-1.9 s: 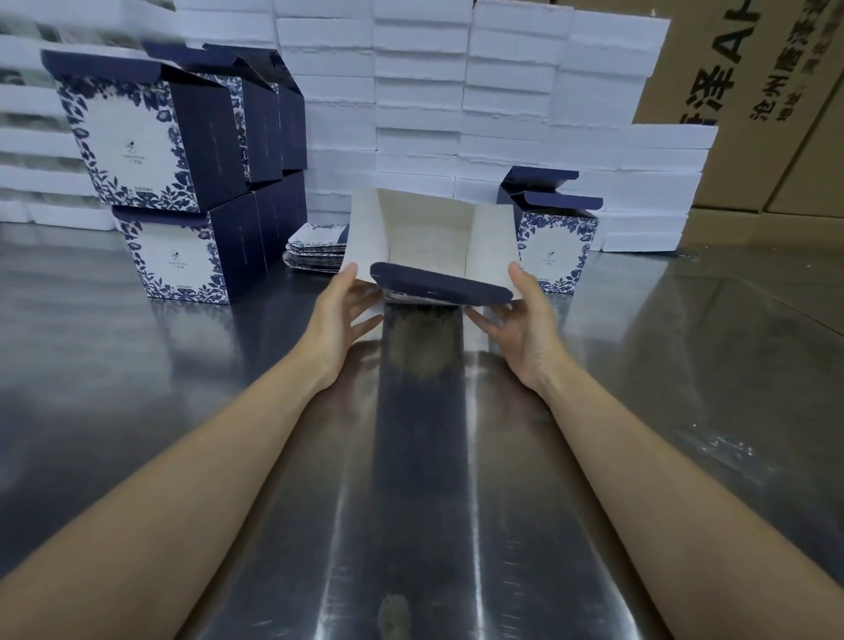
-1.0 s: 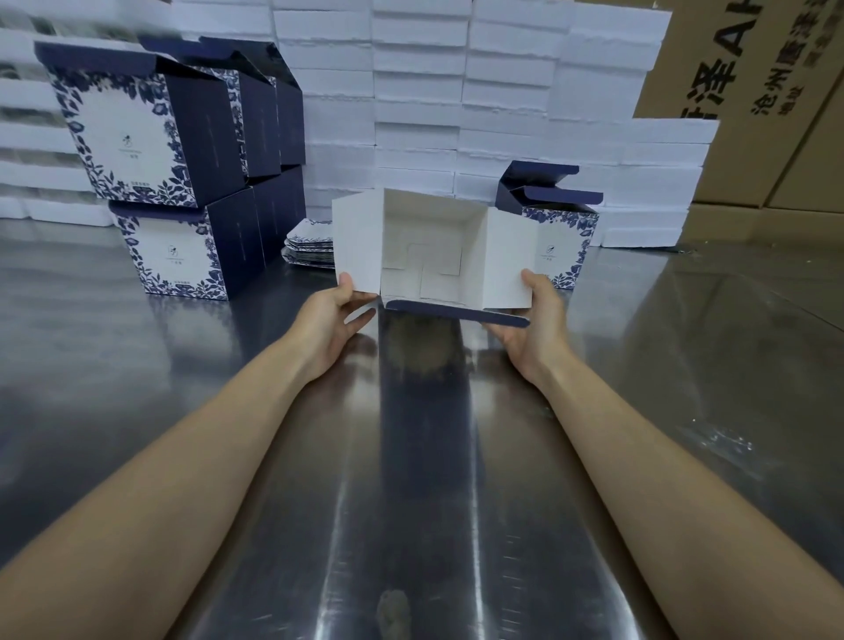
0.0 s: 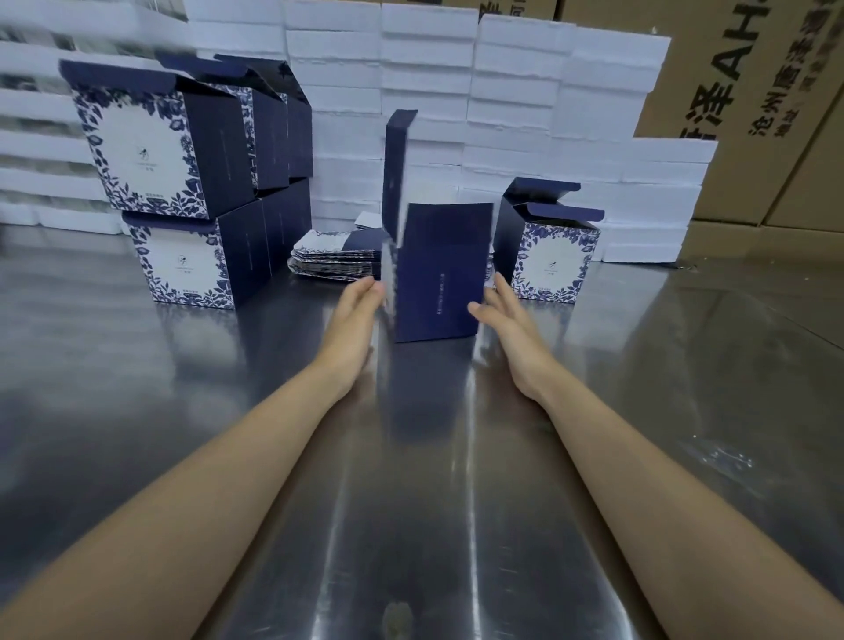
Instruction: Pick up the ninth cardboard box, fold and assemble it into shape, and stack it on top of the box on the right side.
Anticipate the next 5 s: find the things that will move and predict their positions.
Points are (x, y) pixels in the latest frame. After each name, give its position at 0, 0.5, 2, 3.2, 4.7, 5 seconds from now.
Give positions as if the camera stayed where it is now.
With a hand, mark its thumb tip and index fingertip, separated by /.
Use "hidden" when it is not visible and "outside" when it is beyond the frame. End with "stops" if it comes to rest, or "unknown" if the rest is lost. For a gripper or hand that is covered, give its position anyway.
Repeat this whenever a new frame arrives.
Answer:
navy floral cardboard box: (437, 271) (420, 290) (404, 295) (421, 304) (435, 331) (437, 333)
left hand: (377, 281)/(381, 276) (337, 266)/(365, 265) (352, 249)/(375, 267) (375, 264)/(367, 275) (384, 256)/(370, 267) (379, 249)/(369, 265)
right hand: (467, 304)/(487, 274) (486, 283)/(498, 261) (464, 276)/(453, 280) (472, 274)/(488, 281) (482, 249)/(501, 259) (486, 251)/(497, 257)

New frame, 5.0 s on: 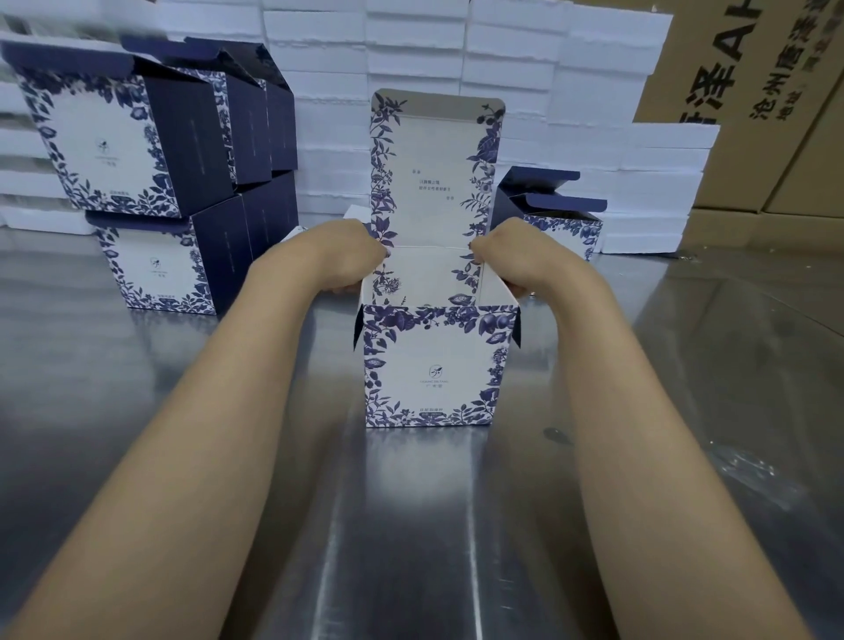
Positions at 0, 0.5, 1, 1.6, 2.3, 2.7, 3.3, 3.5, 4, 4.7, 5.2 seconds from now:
navy floral cardboard box: (434, 337) (428, 314) (429, 313) (428, 316) (428, 315) (416, 302) (420, 312) (421, 313) (430, 326) (424, 345) (425, 347)
left hand: (368, 248)/(358, 265) (400, 210)/(377, 244) (356, 201)/(370, 260) (365, 237)/(395, 245) (304, 199)/(322, 210) (301, 156)/(353, 174) (418, 252)/(424, 226) (386, 245)/(418, 222) (390, 249)/(413, 251) (405, 250)/(414, 253) (421, 254)/(424, 252)
right hand: (485, 247)/(497, 254) (468, 193)/(465, 243) (488, 225)/(496, 264) (471, 237)/(450, 246) (490, 231)/(463, 226) (474, 247)/(456, 212) (473, 251)/(473, 197) (470, 249)/(465, 215) (475, 256)/(455, 258) (443, 252)/(430, 258) (432, 257)/(430, 257)

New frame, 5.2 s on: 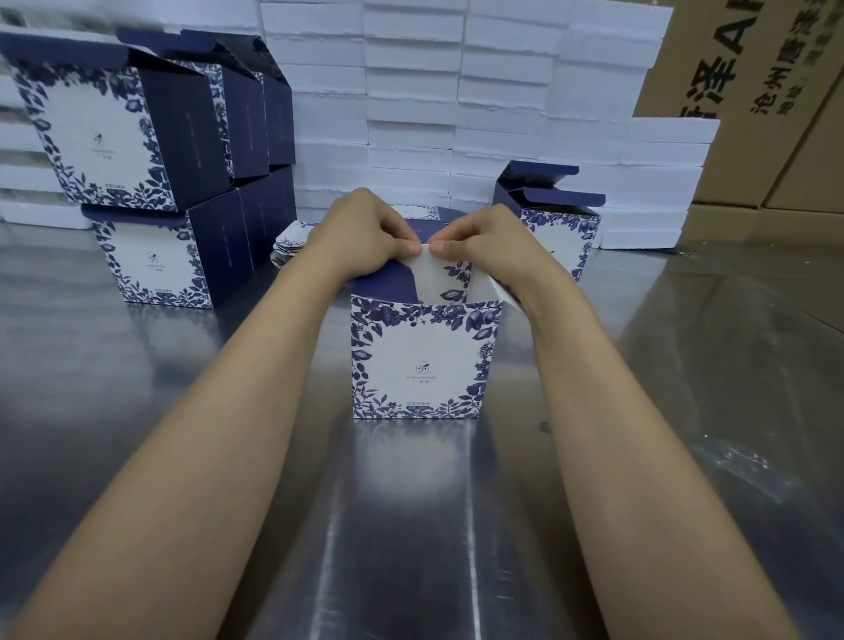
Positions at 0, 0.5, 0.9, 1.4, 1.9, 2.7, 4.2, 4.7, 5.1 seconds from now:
navy floral cardboard box: (422, 340) (412, 327) (419, 309) (420, 306) (425, 303) (417, 295) (418, 287) (419, 296) (411, 297)
left hand: (418, 248)/(421, 246) (382, 237)/(369, 264) (386, 242)/(387, 247) (393, 223)/(393, 230) (364, 193)/(394, 241) (411, 224)/(425, 210) (380, 196)/(392, 183) (396, 200)/(403, 212) (396, 213)/(404, 193)
right hand: (429, 251)/(426, 251) (520, 205)/(509, 206) (443, 238)/(457, 231) (448, 244)/(445, 228) (456, 228)/(441, 225) (432, 223)/(428, 206) (461, 203)/(462, 205) (459, 198)/(458, 227) (449, 202)/(450, 214)

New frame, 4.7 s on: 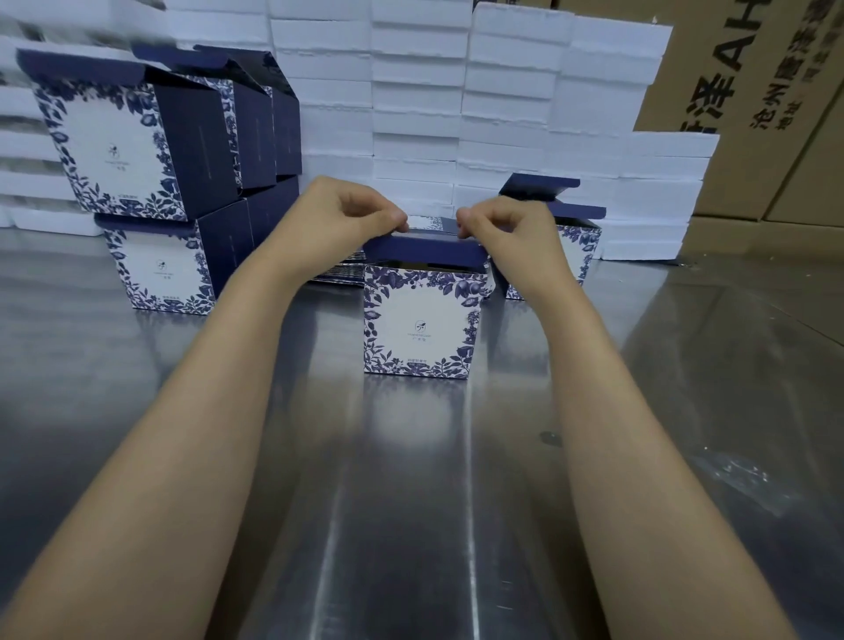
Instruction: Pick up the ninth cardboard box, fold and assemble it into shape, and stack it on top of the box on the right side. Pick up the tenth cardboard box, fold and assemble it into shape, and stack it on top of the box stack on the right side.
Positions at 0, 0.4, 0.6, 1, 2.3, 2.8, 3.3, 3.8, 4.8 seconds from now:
navy floral cardboard box: (422, 306) (414, 307) (413, 306) (403, 296) (560, 304) (557, 287) (557, 281) (582, 286) (582, 286)
left hand: (400, 213)/(407, 225) (400, 225)/(409, 207) (399, 233)/(407, 219) (393, 264)/(395, 238) (496, 357)/(521, 303) (500, 362)/(519, 359) (486, 350)/(507, 341) (410, 322)/(425, 310) (372, 242)/(378, 238)
right hand: (462, 212)/(461, 239) (453, 215)/(453, 227) (448, 240)/(451, 233) (449, 246)/(445, 252) (591, 277)/(564, 259) (611, 278)/(574, 247) (607, 271)/(587, 223) (444, 332)/(427, 328) (444, 332)/(421, 323)

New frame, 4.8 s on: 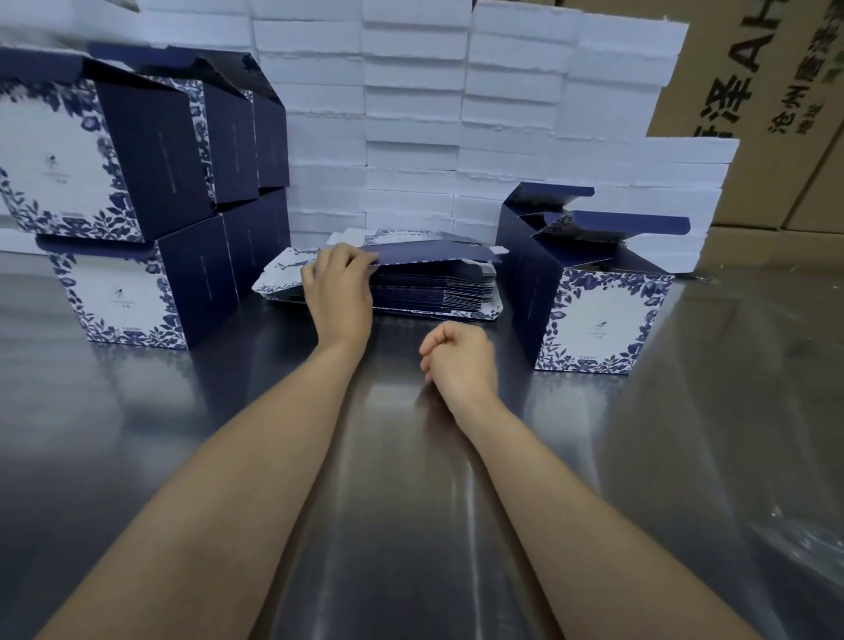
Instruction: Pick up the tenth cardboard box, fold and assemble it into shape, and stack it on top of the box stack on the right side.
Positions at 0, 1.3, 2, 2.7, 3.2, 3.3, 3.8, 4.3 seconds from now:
navy floral cardboard box: (400, 252) (423, 369) (396, 447) (405, 440) (413, 406) (437, 408) (371, 339) (388, 266)
left hand: (364, 261)/(370, 256) (302, 288)/(353, 300) (365, 357)/(375, 331) (370, 383)/(299, 351) (338, 315)/(368, 320) (348, 320)/(392, 341) (300, 329)/(329, 336) (350, 347)/(317, 274)
right hand: (448, 364)/(421, 355) (532, 315)/(503, 310) (395, 411)/(395, 371) (440, 385)/(501, 356) (512, 323)/(491, 324) (495, 341)/(474, 345) (514, 322)/(503, 329) (435, 364)/(469, 273)

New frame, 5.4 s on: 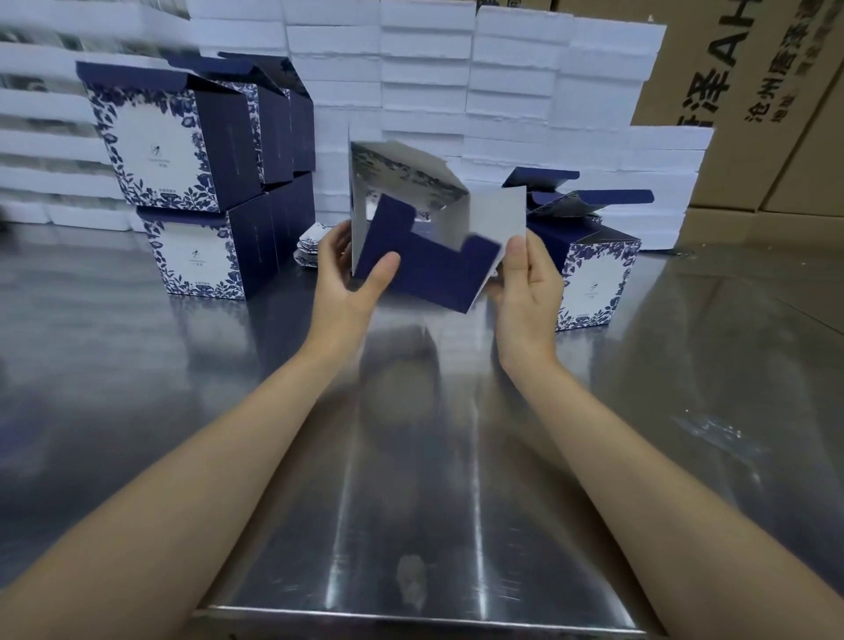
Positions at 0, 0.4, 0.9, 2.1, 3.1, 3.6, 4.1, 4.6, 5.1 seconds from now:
navy floral cardboard box: (427, 235) (432, 264) (431, 270) (460, 282) (463, 285) (442, 278) (445, 283) (437, 282) (434, 281)
left hand: (396, 254)/(358, 225) (395, 290)/(379, 266) (394, 293)/(371, 256) (421, 304)/(412, 230) (421, 314)/(434, 268) (405, 302)/(404, 263) (403, 299)/(413, 258) (397, 306)/(400, 262) (414, 307)/(389, 265)
right hand: (511, 236)/(489, 252) (512, 259)/(528, 250) (492, 276)/(502, 245) (510, 273)/(524, 249) (502, 246)/(511, 254) (489, 251)/(468, 240) (474, 273)/(476, 251) (488, 279)/(467, 255) (442, 303)/(467, 247)

